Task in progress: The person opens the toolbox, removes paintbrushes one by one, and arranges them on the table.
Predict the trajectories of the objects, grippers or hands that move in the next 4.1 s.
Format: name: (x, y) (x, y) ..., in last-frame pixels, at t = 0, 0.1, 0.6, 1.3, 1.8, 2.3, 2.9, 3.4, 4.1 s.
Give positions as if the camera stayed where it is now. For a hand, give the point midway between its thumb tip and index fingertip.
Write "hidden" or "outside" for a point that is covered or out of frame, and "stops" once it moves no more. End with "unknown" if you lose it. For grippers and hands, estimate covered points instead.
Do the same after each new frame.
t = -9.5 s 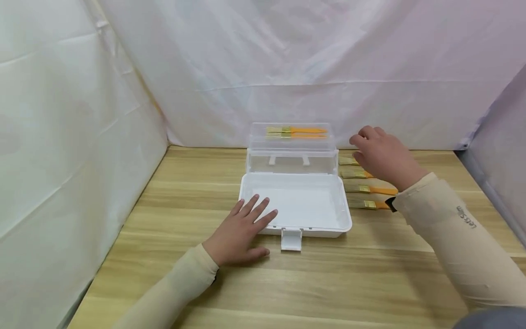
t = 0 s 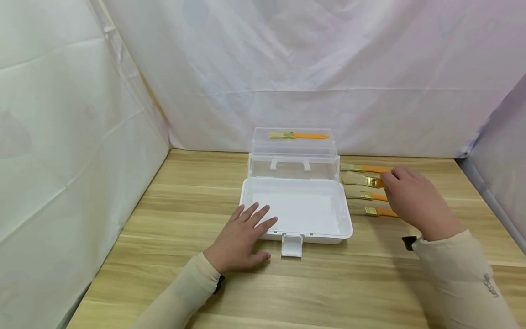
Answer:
orange-handled paintbrush: (381, 183) (386, 186) (391, 210) (387, 226) stops
right hand: (388, 189) (393, 192) (397, 214) (390, 228) (389, 231) (389, 231) (394, 215) (387, 181) (355, 146)

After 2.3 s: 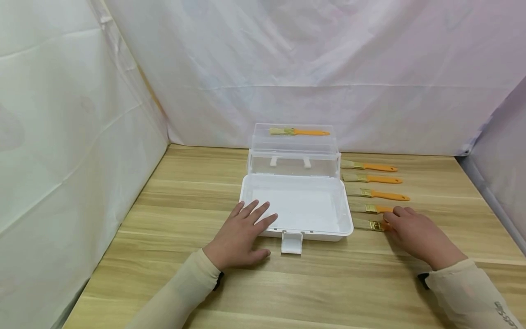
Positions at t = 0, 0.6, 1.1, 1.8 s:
right hand: (389, 229) (394, 214) (388, 180) (357, 144)

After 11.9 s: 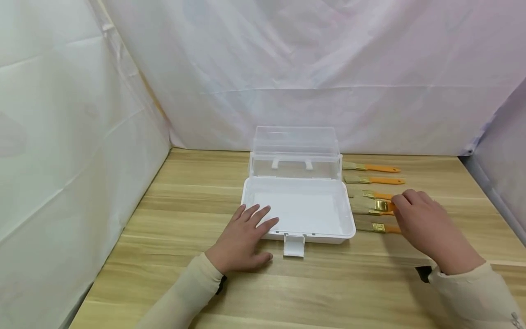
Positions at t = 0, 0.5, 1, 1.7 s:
orange-handled paintbrush: (393, 207) (401, 233) (397, 245) (397, 249)
right hand: (398, 212) (405, 238) (398, 249) (396, 252)

